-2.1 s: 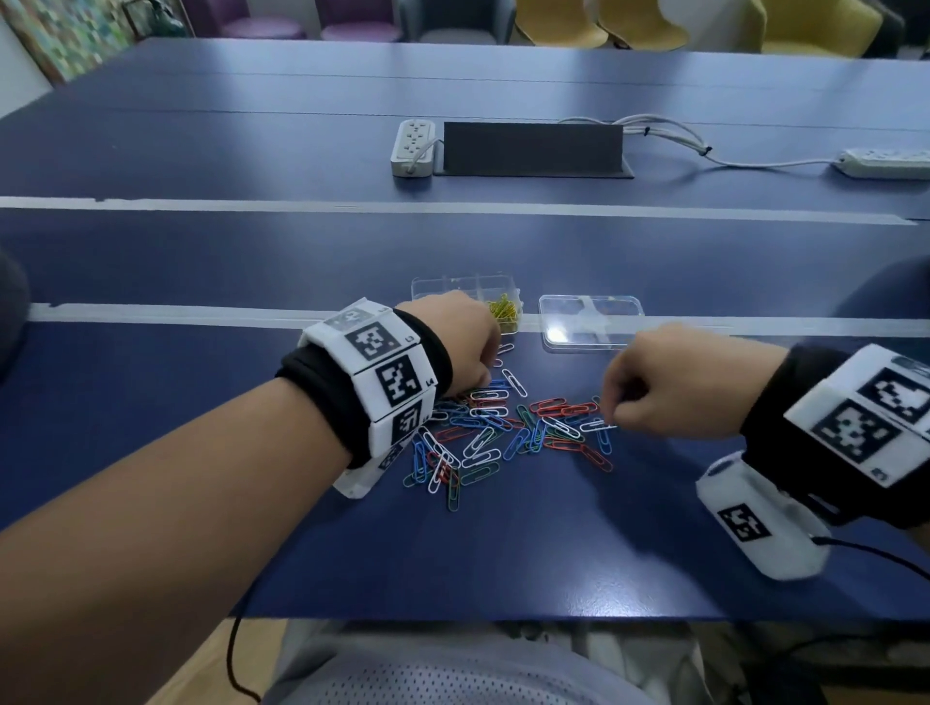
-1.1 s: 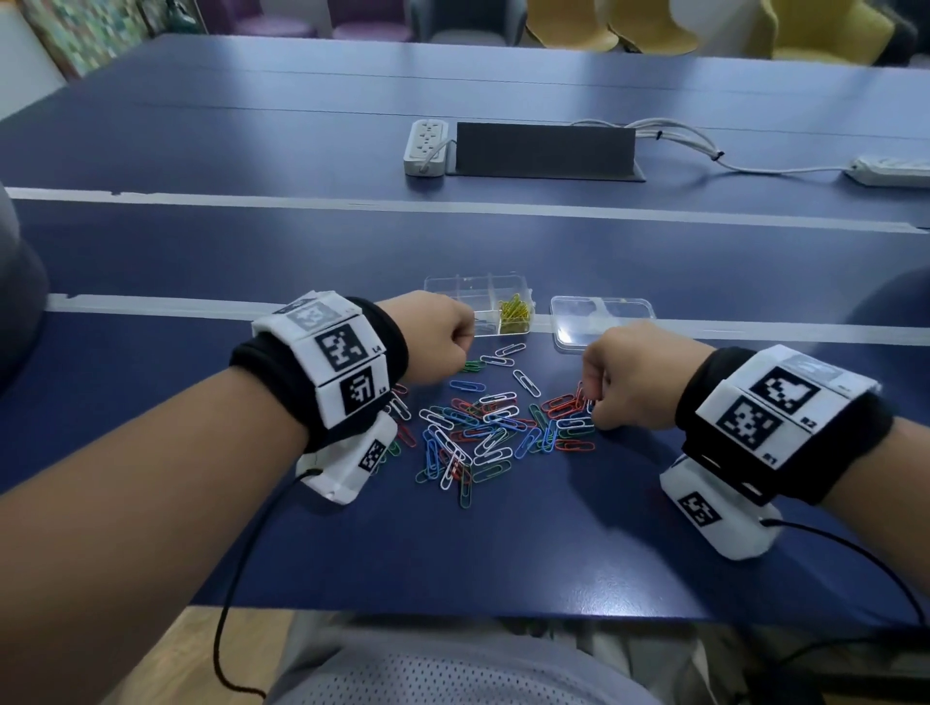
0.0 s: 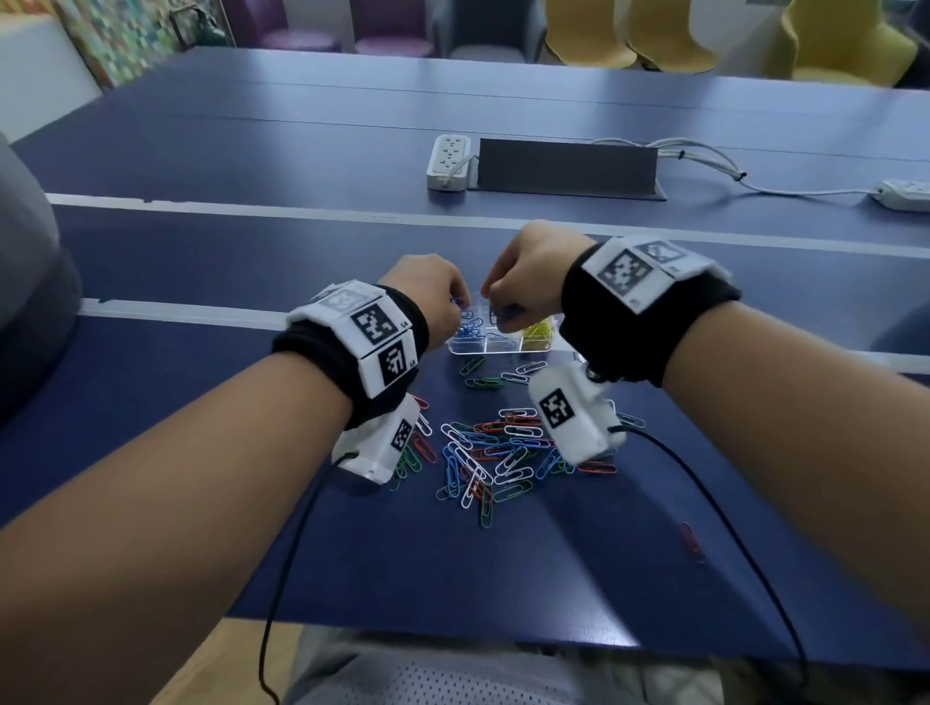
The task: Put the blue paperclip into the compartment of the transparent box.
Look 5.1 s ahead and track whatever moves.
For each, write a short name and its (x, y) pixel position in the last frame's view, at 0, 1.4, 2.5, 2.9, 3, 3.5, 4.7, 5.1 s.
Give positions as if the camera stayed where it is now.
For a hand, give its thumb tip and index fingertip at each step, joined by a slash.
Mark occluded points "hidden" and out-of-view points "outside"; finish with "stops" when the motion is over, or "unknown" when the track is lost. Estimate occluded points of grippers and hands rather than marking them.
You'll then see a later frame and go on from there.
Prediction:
blue paperclip: (491, 313) (475, 326) hidden hidden hidden (487, 292) hidden hidden
left hand: (453, 298)/(474, 298) (459, 326)/(467, 327) (447, 308)/(464, 311) (431, 310)/(451, 294) (433, 306)/(451, 292) (467, 317)/(469, 305) (453, 306)/(489, 288) (484, 331)/(495, 319)
right hand: (494, 305)/(486, 301) (493, 307)/(471, 315) (463, 326)/(454, 323) (449, 329)/(449, 321) (454, 314)/(450, 312) (497, 268)/(482, 281) (504, 308)/(485, 304) (534, 354)/(520, 357)

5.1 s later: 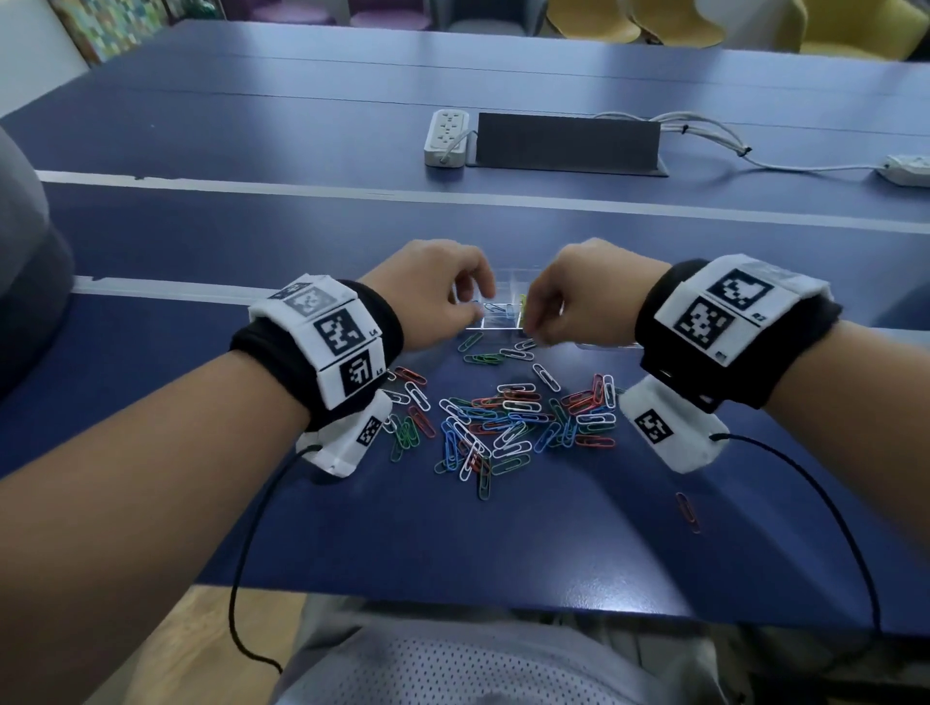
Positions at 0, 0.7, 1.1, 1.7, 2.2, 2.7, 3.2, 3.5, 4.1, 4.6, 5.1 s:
blue paperclip: hidden hidden (626, 375) hidden hidden (508, 286) hidden hidden hidden hidden hidden
left hand: (481, 305)/(492, 293) (534, 385)/(531, 390) (504, 348)/(538, 338) (513, 427)/(495, 408) (465, 348)/(480, 350) (483, 273)/(503, 261) (472, 266)/(489, 246) (471, 361)/(468, 360) (461, 385)/(463, 387) (414, 351)/(438, 351) (438, 307)/(452, 304)
right hand: (532, 328)/(518, 331) (561, 377)/(546, 384) (605, 385)/(590, 401) (596, 399)/(607, 397) (600, 370)/(617, 376) (510, 270)/(502, 277) (520, 269)/(498, 275) (529, 407)/(512, 415) (492, 403)/(484, 407) (430, 420)/(443, 418) (477, 329)/(477, 337)

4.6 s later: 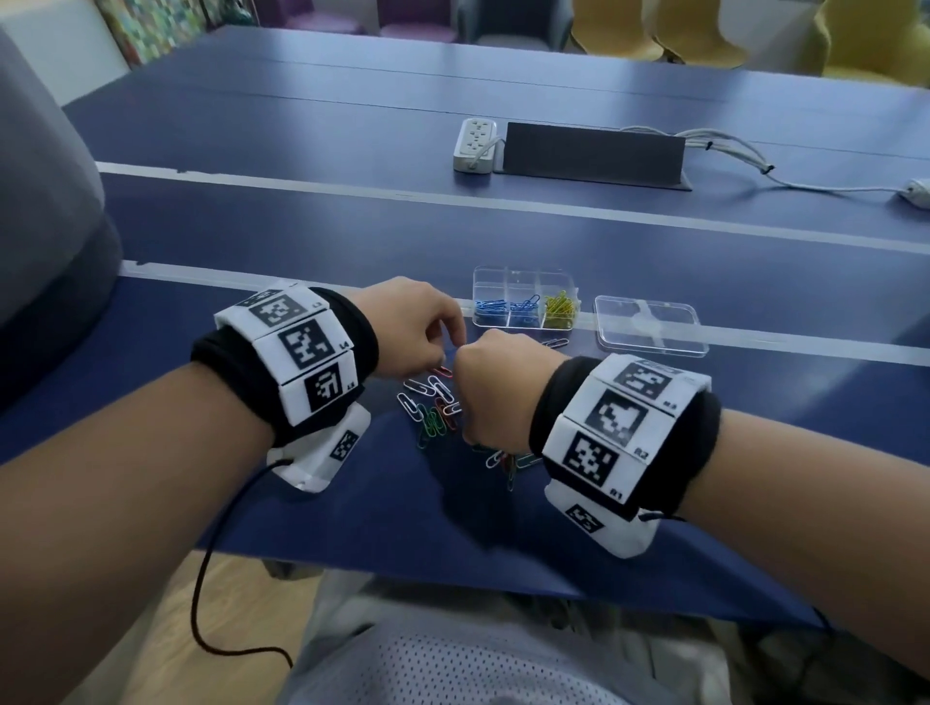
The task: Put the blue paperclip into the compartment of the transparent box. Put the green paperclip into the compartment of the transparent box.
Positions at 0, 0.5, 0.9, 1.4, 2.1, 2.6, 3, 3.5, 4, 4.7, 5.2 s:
bunch of blue paperclips: hidden (494, 307) (529, 286) (526, 304) stops
left hand: (443, 344)/(466, 345) (468, 303)/(481, 301) (512, 284)/(521, 280) (505, 275)/(526, 274) (495, 303)/(495, 304) (530, 337)/(532, 339) (537, 341)/(536, 354) (531, 354)/(531, 343) (538, 350)/(529, 354) (527, 355)/(537, 346) (551, 350)/(524, 343)
right hand: (457, 410)/(470, 409) (505, 325)/(505, 333) (532, 276)/(531, 280) (550, 266)/(524, 276) (565, 315)/(544, 329) (552, 334)/(562, 343) (562, 344)/(549, 343) (553, 366)/(535, 347) (566, 350)/(548, 354) (559, 369)/(545, 365) (572, 349)/(547, 348)

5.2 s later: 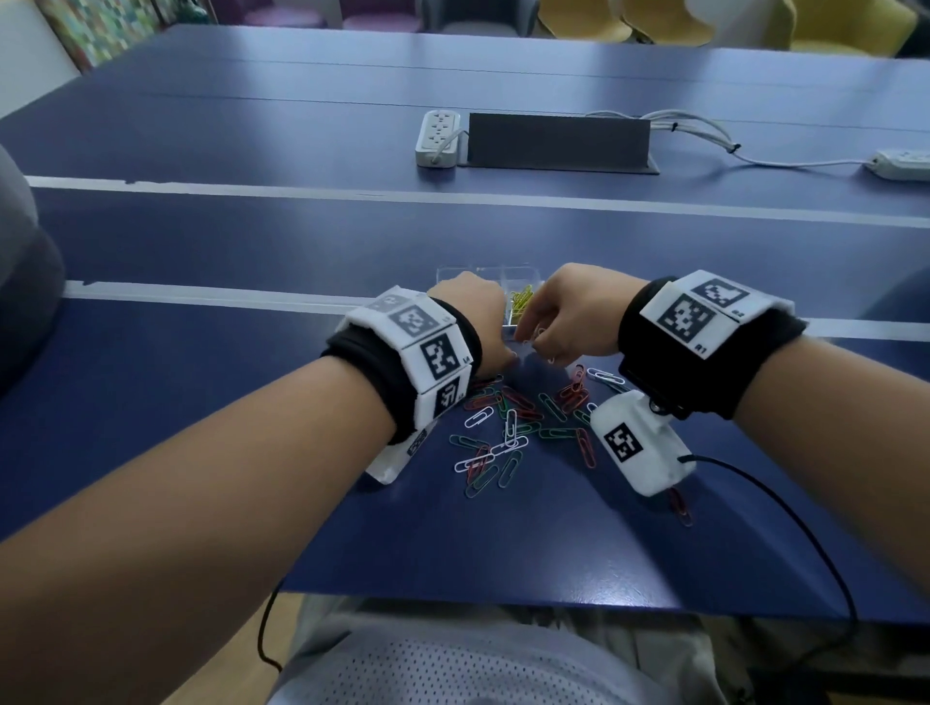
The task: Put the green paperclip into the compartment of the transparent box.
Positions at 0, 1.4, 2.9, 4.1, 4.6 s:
bunch of white paperclips: hidden hidden hidden (507, 421) (520, 370)
left hand: (518, 348)/(491, 343) (530, 262)/(544, 256) (483, 402)/(475, 405) (467, 457)/(464, 454) (460, 433)/(463, 431)
right hand: (538, 346)/(514, 346) (580, 257)/(554, 246) (605, 347)/(579, 356) (502, 430)/(464, 439) (519, 373)/(477, 384)

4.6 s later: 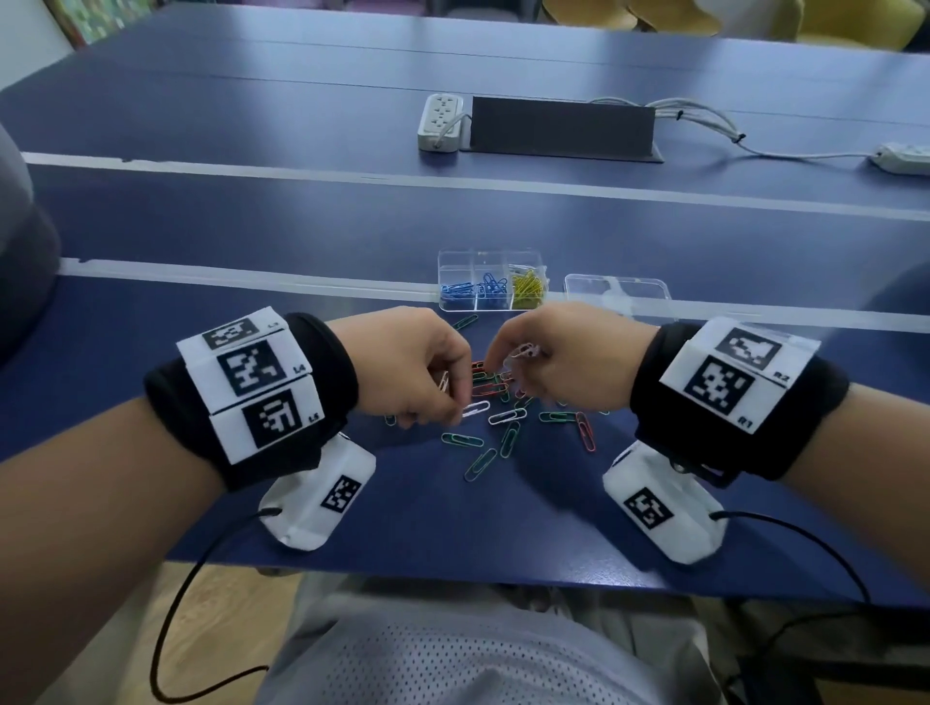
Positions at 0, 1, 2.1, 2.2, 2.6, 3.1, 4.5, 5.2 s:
bunch of white paperclips: (522, 353) (490, 338) hidden hidden hidden hidden hidden hidden
green paperclip: hidden hidden (373, 350) (375, 351) (352, 375) (378, 371) hidden hidden
left hand: (460, 415)/(464, 412) (379, 398)/(388, 381) (365, 347)/(386, 351) (357, 343)/(373, 350) (361, 353)/(372, 357) (388, 357)/(383, 355) (377, 402)/(376, 386) (338, 340)/(355, 358)
right hand: (521, 356)/(477, 367) (476, 344)/(457, 364) (512, 233)/(482, 236) (485, 263)/(458, 271) (426, 397)/(407, 395) (422, 355)/(398, 368) (425, 396)/(435, 373) (420, 322)/(415, 347)

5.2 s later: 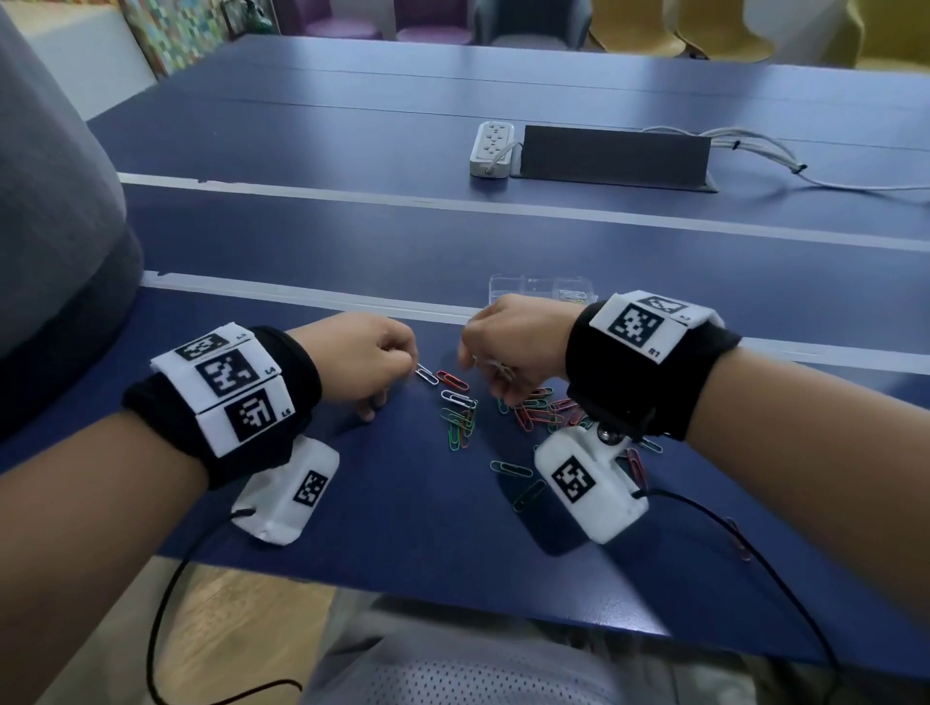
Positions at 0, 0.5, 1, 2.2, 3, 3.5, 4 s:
left hand: (394, 362)/(409, 380) (427, 386)/(427, 368) (413, 378)/(414, 378) (574, 265)/(583, 272) (569, 265)/(609, 234) (539, 261)/(577, 234) (519, 287)/(537, 269)
right hand: (474, 348)/(468, 373) (447, 376)/(459, 377) (541, 248)/(566, 274) (636, 257)/(610, 267) (626, 266)/(604, 259) (607, 292)/(558, 268) (580, 286)/(570, 293)

